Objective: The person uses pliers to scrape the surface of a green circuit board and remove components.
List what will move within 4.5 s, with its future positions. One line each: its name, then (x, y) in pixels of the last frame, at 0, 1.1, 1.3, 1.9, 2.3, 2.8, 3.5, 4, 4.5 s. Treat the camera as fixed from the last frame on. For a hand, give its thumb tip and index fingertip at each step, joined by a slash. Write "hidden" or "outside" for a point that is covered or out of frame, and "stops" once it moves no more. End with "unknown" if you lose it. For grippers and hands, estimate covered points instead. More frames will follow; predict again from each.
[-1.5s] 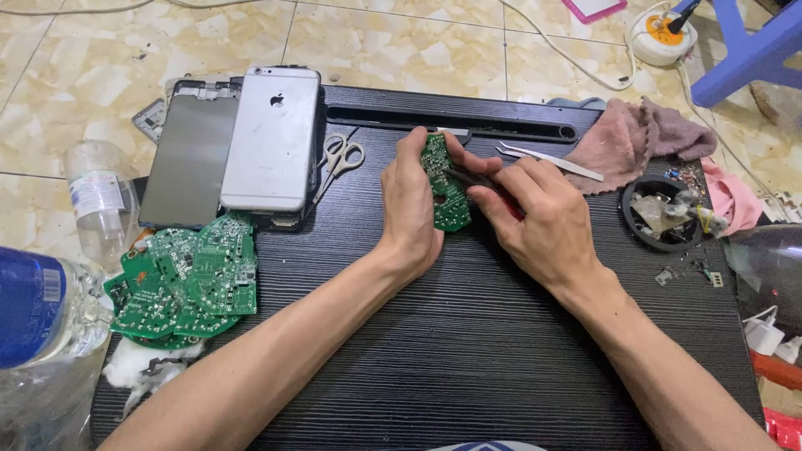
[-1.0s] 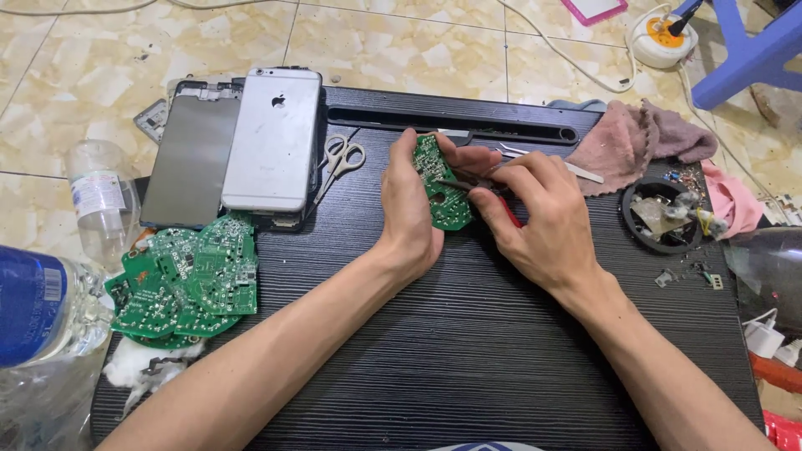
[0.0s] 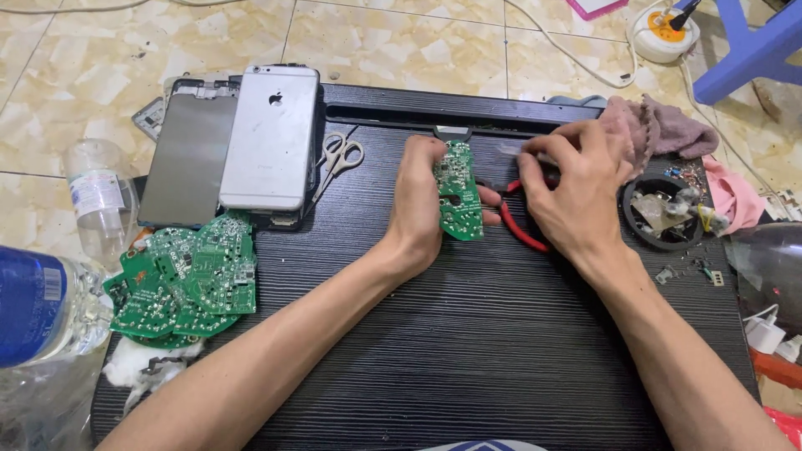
small green circuit board: (459, 190) (463, 163) (462, 162) (462, 165) (460, 165) (459, 165) (462, 171) stops
curved metal tweezers: (533, 155) (513, 177) (510, 177) (493, 172) (492, 172) (495, 177) (523, 179) (537, 172) (525, 155)
left hand: (435, 141)/(447, 141) (490, 178)/(469, 120) (487, 177)/(473, 121) (485, 179)/(472, 125) (484, 176)/(469, 130) (484, 180)/(471, 136) (487, 173)/(474, 140) (466, 172)/(452, 123) (462, 160)/(457, 122)
right hand: (524, 156)/(529, 149) (503, 171)/(496, 161) (503, 171)/(494, 160) (504, 169)/(491, 167) (506, 170)/(495, 167) (505, 170)/(495, 168) (502, 168)/(503, 163) (519, 163)/(524, 144) (524, 155)/(518, 139)

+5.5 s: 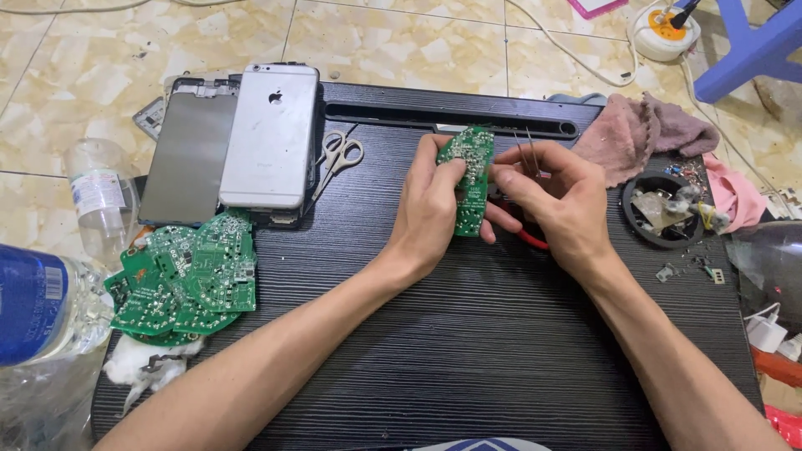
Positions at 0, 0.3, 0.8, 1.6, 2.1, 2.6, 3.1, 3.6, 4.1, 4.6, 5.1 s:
small green circuit board: (470, 179) (481, 185) (460, 166) (455, 163) (438, 161) (455, 168) (452, 170) (450, 164) stops
red-handled pliers: (516, 220) (516, 220) (516, 220) (509, 190) (518, 175) (515, 178) (514, 180) (511, 181) stops
curved metal tweezers: (530, 160) (536, 152) (554, 135) (570, 157) stops
left hand: (455, 164)/(467, 148) (465, 172)/(480, 157) (456, 168)/(444, 129) (457, 158)/(429, 121) (425, 154)/(405, 118) (467, 176)/(429, 112) (484, 179)/(449, 118) (477, 172)/(443, 120) (482, 173)/(452, 116) (479, 171)/(456, 125) (478, 172)/(448, 122)
right hand: (498, 172)/(500, 153) (512, 165)/(505, 167) (556, 147)/(550, 132) (502, 199)/(505, 182) (521, 178)/(521, 160) (509, 177)/(505, 146) (496, 179)/(507, 156) (489, 178)/(507, 169) (497, 176)/(503, 176) (490, 176)/(506, 183) (490, 179)/(500, 179)

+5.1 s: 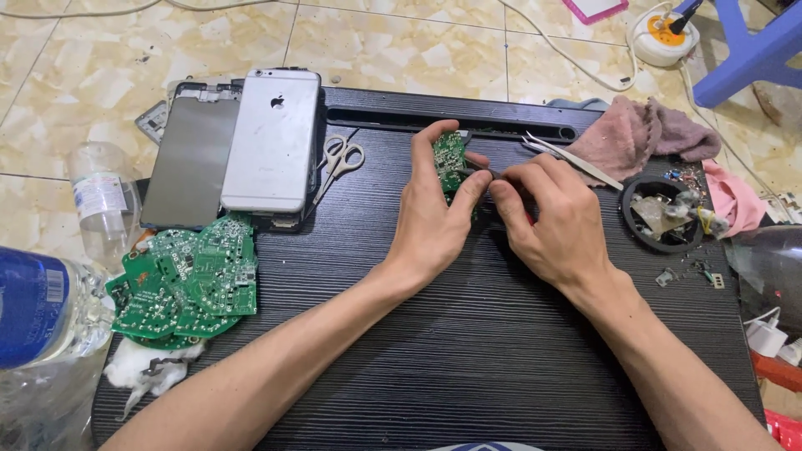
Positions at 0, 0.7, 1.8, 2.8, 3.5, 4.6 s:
small green circuit board: (450, 165) (449, 165) (442, 163) (444, 168) (434, 166) (448, 171)
left hand: (479, 174)/(450, 124) (481, 174)/(450, 126) (490, 179)/(430, 121) (475, 181)/(429, 123) (468, 183)/(429, 123) (478, 189)/(440, 128)
right hand: (491, 181)/(501, 181) (500, 177)/(503, 182) (498, 192)/(499, 166) (505, 194)/(501, 158) (502, 211)/(505, 148) (524, 213)/(495, 172)

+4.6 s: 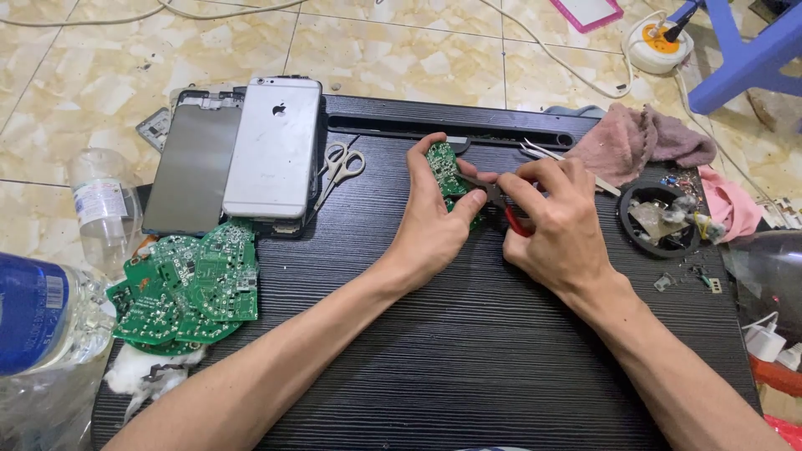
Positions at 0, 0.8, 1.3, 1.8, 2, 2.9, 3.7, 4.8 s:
red-handled pliers: (504, 198) (508, 192) (508, 196) (504, 193) (503, 191) (499, 199) (511, 183) (508, 185)
left hand: (476, 194)/(439, 134) (493, 204)/(429, 133) (495, 209)/(436, 130) (484, 199)/(426, 135) (483, 199)/(425, 136) (491, 207)/(427, 136) (465, 173)/(446, 137) (473, 176)/(455, 165)
right hand: (522, 218)/(494, 177) (523, 210)/(509, 178) (520, 211)/(505, 171) (521, 214)/(502, 171) (520, 213)/(500, 173) (513, 211)/(496, 187) (512, 189)/(509, 167) (485, 187)/(506, 177)

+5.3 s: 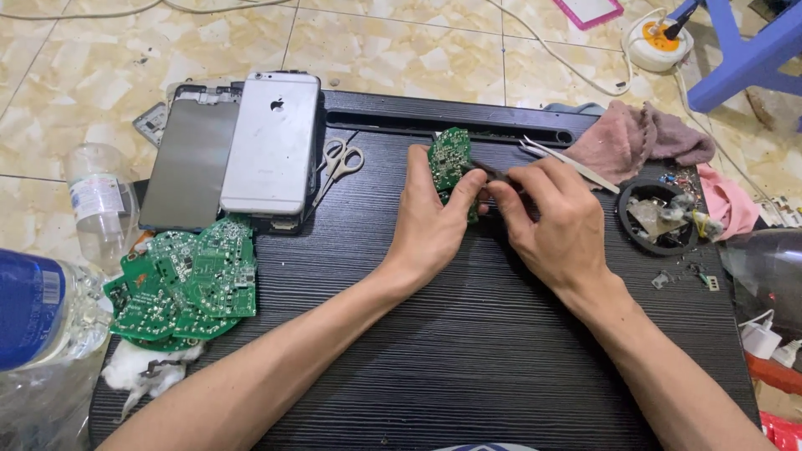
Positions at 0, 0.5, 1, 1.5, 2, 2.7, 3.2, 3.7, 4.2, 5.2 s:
red-handled pliers: (506, 180) (509, 179) (507, 181) (505, 179) (508, 180) (501, 188) (502, 181) (504, 185) (501, 185) (506, 200)
left hand: (476, 171)/(454, 165) (481, 171)/(455, 158) (483, 167)/(457, 158) (484, 167)/(457, 165) (486, 167)/(456, 165) (474, 175)/(440, 148) (473, 162)/(440, 145) (470, 170)/(442, 150) (468, 171)/(443, 148) (476, 176)/(457, 165)
right hand: (488, 181)/(508, 178) (490, 180)/(508, 170) (491, 181)/(506, 178) (489, 180)/(506, 178) (490, 178)/(506, 174) (495, 188)/(498, 164) (510, 200)/(501, 154) (512, 203)/(501, 157) (510, 198)/(498, 156) (519, 202)/(501, 182)

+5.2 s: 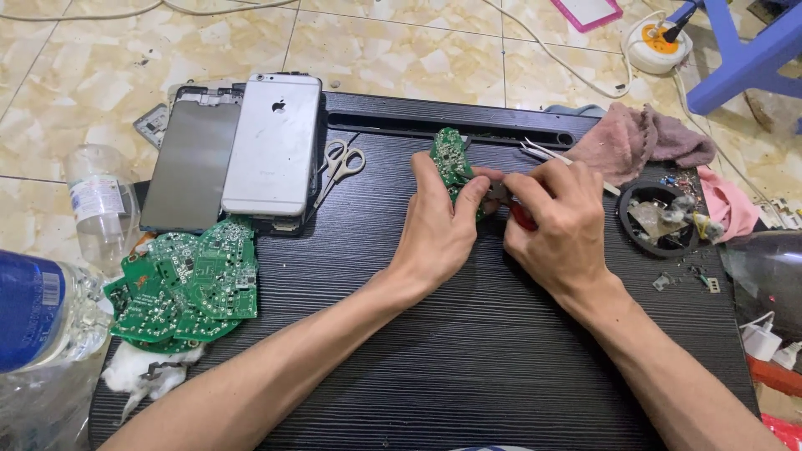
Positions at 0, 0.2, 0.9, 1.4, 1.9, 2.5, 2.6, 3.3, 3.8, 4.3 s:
red-handled pliers: (509, 202) (504, 195) (515, 178) (519, 183) (517, 181) (516, 188) (504, 190) (509, 184) (502, 190) (497, 182)
left hand: (479, 178)/(459, 167) (471, 172)/(454, 157) (471, 180)/(448, 137) (468, 183)/(446, 135) (462, 181)/(443, 137) (465, 187)/(452, 140) (455, 187)/(444, 136) (452, 181)/(437, 135) (467, 186)/(443, 147) (469, 178)/(452, 160)
right hand: (522, 203)/(503, 183) (518, 204)/(502, 178) (512, 194)/(511, 165) (515, 194)/(519, 168) (512, 192)/(514, 166) (506, 201)/(512, 167) (494, 204)/(514, 161) (503, 195)/(503, 171) (496, 194)/(493, 177) (482, 183)/(496, 180)

